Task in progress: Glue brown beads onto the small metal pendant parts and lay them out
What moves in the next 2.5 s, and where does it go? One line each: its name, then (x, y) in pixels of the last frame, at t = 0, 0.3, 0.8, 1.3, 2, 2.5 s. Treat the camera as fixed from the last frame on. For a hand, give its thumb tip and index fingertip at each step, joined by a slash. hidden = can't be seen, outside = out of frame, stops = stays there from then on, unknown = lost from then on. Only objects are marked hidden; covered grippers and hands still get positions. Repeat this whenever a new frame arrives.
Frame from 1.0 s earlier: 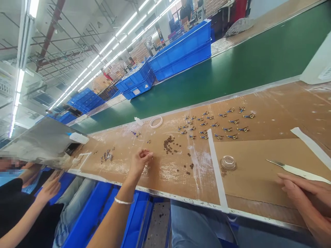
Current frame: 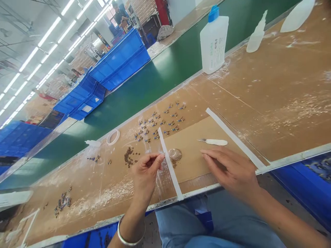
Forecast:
small metal pendant part: (164, 156) (169, 152) (165, 153) (140, 182) (141, 181) (142, 179)
left hand: (163, 155)/(163, 157) (168, 151)/(167, 154) (163, 153)/(163, 156) (138, 180)/(137, 183) (140, 179)/(139, 181) (141, 179)/(141, 182)

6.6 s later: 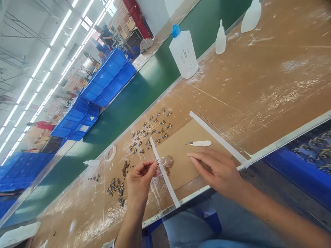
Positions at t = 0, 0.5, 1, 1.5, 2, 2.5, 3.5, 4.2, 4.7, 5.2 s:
small metal pendant part: (159, 162) (161, 162) (145, 180) (146, 191) (145, 190) (146, 190) (148, 187) (144, 184) (180, 218) (177, 217)
left hand: (158, 163)/(157, 163) (159, 163)/(159, 165) (146, 181)/(144, 183) (146, 191)/(145, 194) (144, 189)/(142, 191) (146, 190)/(145, 192) (150, 188)/(149, 191) (142, 182)/(143, 185) (179, 225)/(182, 224) (172, 223)/(175, 222)
right hand: (195, 159)/(189, 157) (196, 159)/(189, 156) (196, 160)/(190, 158) (195, 161)/(188, 158) (195, 161)/(188, 159) (195, 161)/(189, 158) (195, 160)/(189, 158) (196, 161)/(189, 157) (192, 218)/(183, 216) (196, 220)/(186, 216)

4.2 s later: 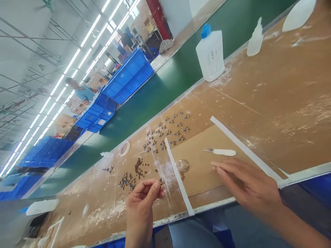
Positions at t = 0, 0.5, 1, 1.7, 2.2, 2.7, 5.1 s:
small metal pendant part: (161, 183) (202, 227) (198, 225) (162, 139) hidden hidden hidden
left hand: (160, 181)/(159, 184) (199, 234)/(205, 234) (193, 229)/(196, 229) (158, 137)/(161, 140) (153, 191)/(158, 188) (158, 196)/(162, 195) (143, 191)/(144, 189)
right hand: (220, 168)/(213, 164) (215, 230)/(206, 225) (222, 234)/(211, 227) (220, 176)/(214, 171) (218, 180)/(214, 171) (217, 181)/(213, 173) (215, 179)/(212, 172)

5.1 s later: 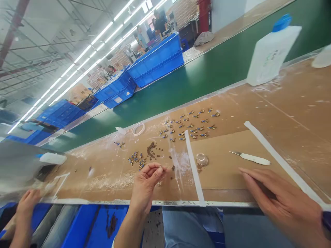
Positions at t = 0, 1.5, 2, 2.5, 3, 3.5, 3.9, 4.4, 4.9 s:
small metal pendant part: (164, 170) (187, 155) (197, 155) (200, 152) (184, 162) (172, 176) stops
left hand: (162, 168)/(161, 167) (186, 157)/(184, 154) (193, 156)/(195, 157) (197, 154)/(199, 155) (182, 163)/(181, 162) (171, 178)/(169, 178) (171, 178)/(171, 178) stops
right hand: (246, 177)/(241, 170) (255, 171)/(251, 166) (254, 173)/(252, 166) (254, 173)/(251, 165) (253, 173)/(254, 167) (252, 173)/(249, 168) stops

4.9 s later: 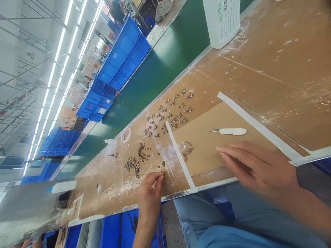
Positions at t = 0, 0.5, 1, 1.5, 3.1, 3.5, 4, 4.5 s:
small metal pendant part: (163, 174) (163, 173) (163, 176) (185, 210) (184, 222) (183, 218) (185, 218) (159, 137)
left hand: (161, 175)/(164, 176) (159, 175)/(165, 176) (159, 176)/(164, 177) (181, 220)/(186, 218) (176, 237)/(185, 233) (178, 229)/(182, 227) (179, 226)/(185, 227) (160, 138)/(160, 138)
right hand: (225, 153)/(218, 150) (226, 155)/(220, 152) (237, 159)/(230, 156) (193, 210)/(182, 208) (194, 221)/(182, 223) (192, 217)/(183, 219) (192, 218)/(183, 220) (220, 154)/(212, 150)

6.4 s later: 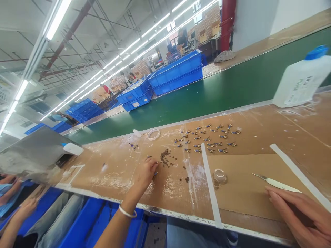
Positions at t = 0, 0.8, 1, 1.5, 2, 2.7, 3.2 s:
small metal pendant part: hidden (209, 166) (214, 167) (222, 168) (187, 172) (181, 177) (181, 176)
left hand: (157, 164)/(160, 165) (209, 169)/(206, 168) (213, 169)/(211, 168) (219, 169)/(220, 172) (186, 173)/(183, 172) (180, 177)/(179, 178) (180, 177)/(180, 178)

